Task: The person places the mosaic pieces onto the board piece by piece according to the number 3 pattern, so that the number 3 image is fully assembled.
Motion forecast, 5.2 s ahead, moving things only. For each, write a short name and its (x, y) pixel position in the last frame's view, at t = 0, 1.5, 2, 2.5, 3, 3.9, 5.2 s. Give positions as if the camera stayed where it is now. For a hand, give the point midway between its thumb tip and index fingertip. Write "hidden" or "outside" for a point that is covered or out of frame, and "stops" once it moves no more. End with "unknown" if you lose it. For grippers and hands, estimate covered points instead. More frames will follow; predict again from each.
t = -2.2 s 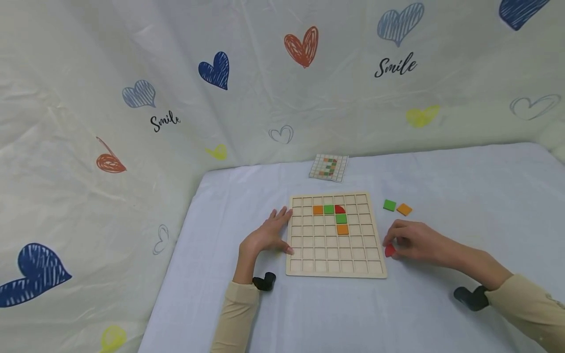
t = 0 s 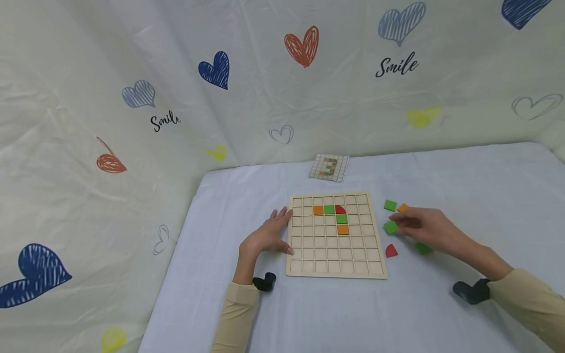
green square tile: (390, 227) (342, 228) (332, 229) stops
right hand: (402, 228) (352, 229) (341, 229) (339, 232) (348, 230) (390, 239) (396, 207)

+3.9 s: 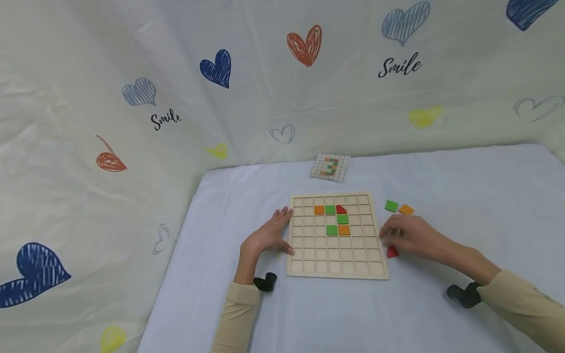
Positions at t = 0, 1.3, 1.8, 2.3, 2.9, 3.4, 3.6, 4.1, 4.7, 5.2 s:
green square tile: (391, 206) (390, 206) (389, 212) (378, 223) (364, 232) (351, 238) (348, 240) stops
right hand: (392, 240) (397, 208) (396, 209) (388, 223) (374, 235) (361, 241) (358, 242) (356, 243) (357, 243) (378, 242)

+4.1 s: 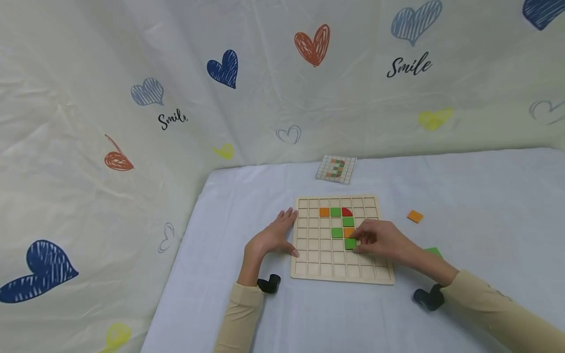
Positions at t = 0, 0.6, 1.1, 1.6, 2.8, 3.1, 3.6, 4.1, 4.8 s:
red quarter-circle tile: (398, 257) (398, 257) (398, 257) (398, 257) (401, 255) (399, 251) (384, 248) (370, 250) (353, 255)
right hand: (361, 246) (363, 246) (384, 246) (405, 248) (405, 257) (404, 255) (389, 252) (376, 256) (360, 258)

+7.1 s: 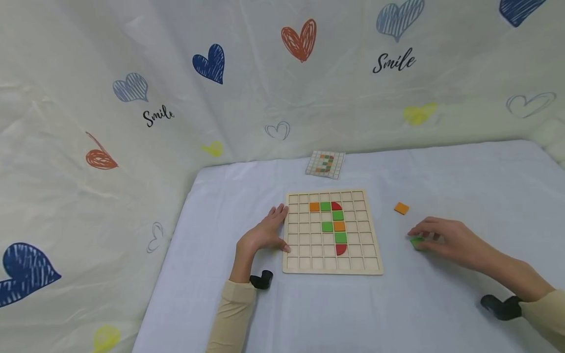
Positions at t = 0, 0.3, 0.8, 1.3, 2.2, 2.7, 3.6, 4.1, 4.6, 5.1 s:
green square tile: (418, 242) (417, 242) (409, 240) (395, 237) (374, 239) (362, 241) (336, 247) (329, 249) stops
right hand: (421, 244) (423, 247) (416, 240) (406, 238) (384, 241) (371, 243) (345, 250) (337, 252) (337, 253) (351, 244)

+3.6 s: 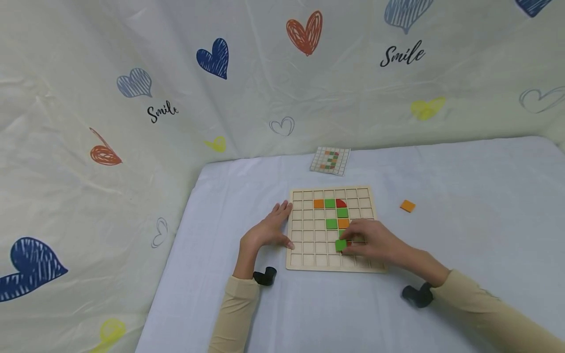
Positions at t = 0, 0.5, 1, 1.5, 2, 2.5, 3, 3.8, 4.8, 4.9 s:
orange square tile: (407, 206) (407, 206) (407, 206) (407, 206) (407, 206) (408, 206) (409, 205) (403, 211) (369, 225) (366, 227)
right hand: (349, 248) (342, 250) (342, 251) (355, 243) (389, 225) (409, 210) (415, 205) (410, 207) (378, 227) (376, 229)

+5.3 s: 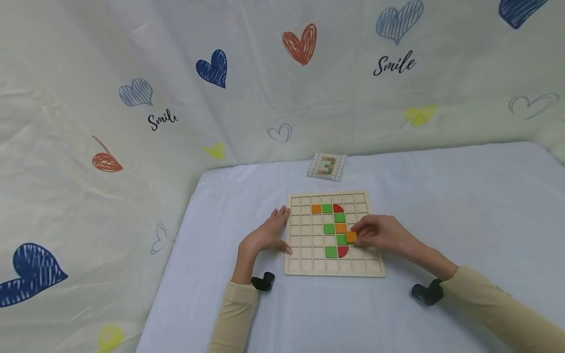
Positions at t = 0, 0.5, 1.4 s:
orange square tile: (351, 236) (342, 241) (319, 251)
right hand: (362, 239) (351, 244) (329, 251)

